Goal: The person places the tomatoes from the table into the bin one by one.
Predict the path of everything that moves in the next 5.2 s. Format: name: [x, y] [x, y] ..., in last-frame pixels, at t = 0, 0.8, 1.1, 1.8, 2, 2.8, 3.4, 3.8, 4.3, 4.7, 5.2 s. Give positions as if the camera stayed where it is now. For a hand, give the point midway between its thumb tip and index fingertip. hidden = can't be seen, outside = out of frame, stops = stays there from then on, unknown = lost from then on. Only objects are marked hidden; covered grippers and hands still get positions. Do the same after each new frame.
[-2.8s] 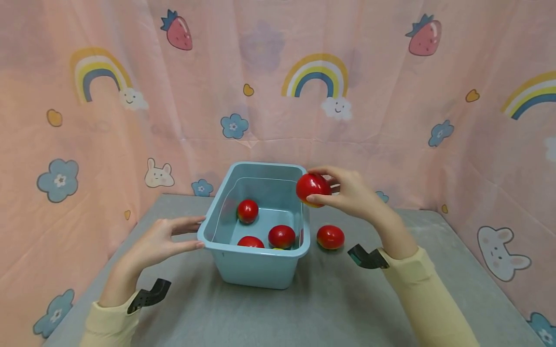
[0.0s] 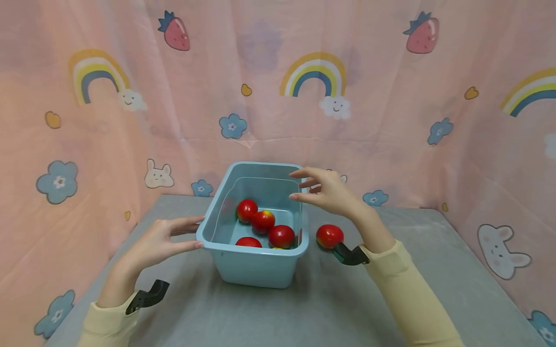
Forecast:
right hand: [298, 188] [325, 200] [330, 204] [340, 215] [342, 218] [344, 226] [335, 228] [333, 230] [331, 232] [331, 232] [336, 228]

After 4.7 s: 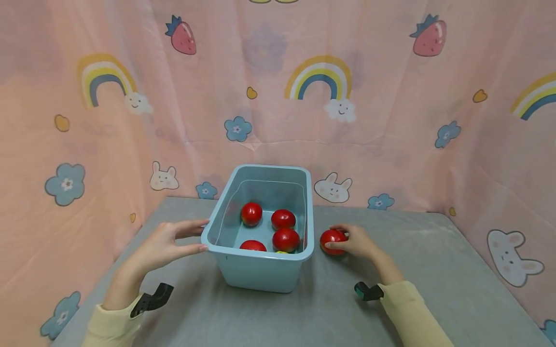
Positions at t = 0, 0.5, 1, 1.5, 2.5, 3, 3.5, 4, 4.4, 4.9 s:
red tomato: [334, 242] [338, 239] [342, 232] [345, 227] [343, 213] [337, 204] [324, 199] [310, 196] [300, 194] [274, 238]
right hand: [336, 235] [341, 232] [345, 227] [347, 222] [344, 209] [338, 201] [326, 195] [312, 192] [303, 191] [291, 189]

